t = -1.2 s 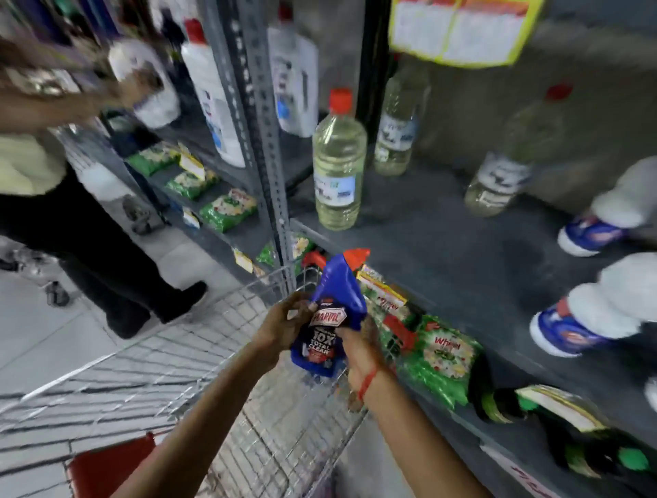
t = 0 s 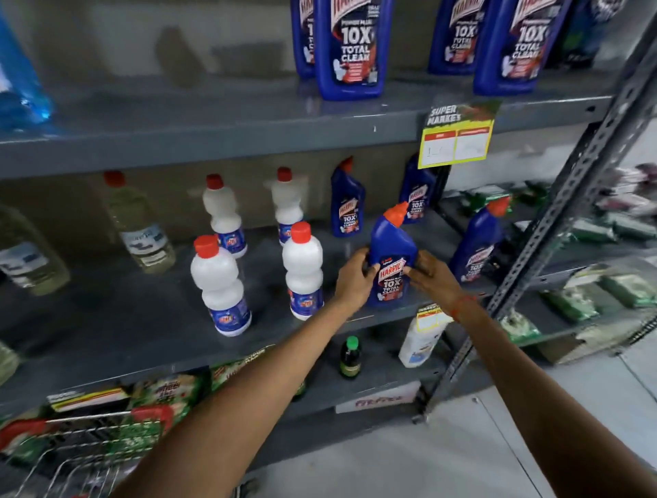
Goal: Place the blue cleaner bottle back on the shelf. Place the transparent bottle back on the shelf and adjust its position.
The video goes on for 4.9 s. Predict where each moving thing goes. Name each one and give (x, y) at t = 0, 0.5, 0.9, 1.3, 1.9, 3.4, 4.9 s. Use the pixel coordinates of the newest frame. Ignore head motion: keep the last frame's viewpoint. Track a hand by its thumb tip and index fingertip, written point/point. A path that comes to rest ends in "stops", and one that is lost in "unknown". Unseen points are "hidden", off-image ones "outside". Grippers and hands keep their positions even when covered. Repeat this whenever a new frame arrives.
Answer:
transparent bottle of yellowish liquid: hidden hidden outside outside outside (79, 310) (125, 298)
left hand: (375, 266)/(371, 249) (381, 267)/(376, 249) (251, 330)/(251, 308) outside outside (89, 364)/(71, 330) (1, 369)/outside
right hand: (407, 274)/(404, 259) (409, 273)/(409, 255) (291, 318)/(289, 296) outside/(20, 488) outside (100, 360)/(98, 297) (96, 361)/(144, 318)

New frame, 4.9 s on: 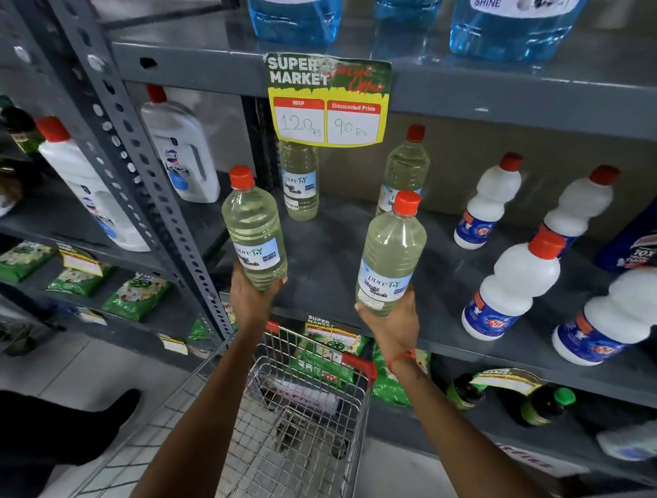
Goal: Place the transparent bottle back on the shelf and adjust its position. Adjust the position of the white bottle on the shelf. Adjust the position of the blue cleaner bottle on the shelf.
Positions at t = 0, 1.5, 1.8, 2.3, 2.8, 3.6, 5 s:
white bottle with red cap: (512, 286) (512, 286) (512, 286) (488, 283) (487, 284) (559, 297) (559, 297)
white bottle with red cap: (611, 315) (611, 315) (611, 315) (597, 306) (606, 309) (626, 313) (626, 313)
left hand: (286, 278)/(248, 257) (387, 302)/(335, 268) (509, 338)/(457, 291) (509, 336)/(475, 314) (509, 339)/(472, 305) outside outside
right hand: (356, 305)/(396, 281) (437, 310)/(456, 283) (548, 358)/(612, 340) (565, 352)/(597, 335) (564, 356)/(609, 338) outside outside

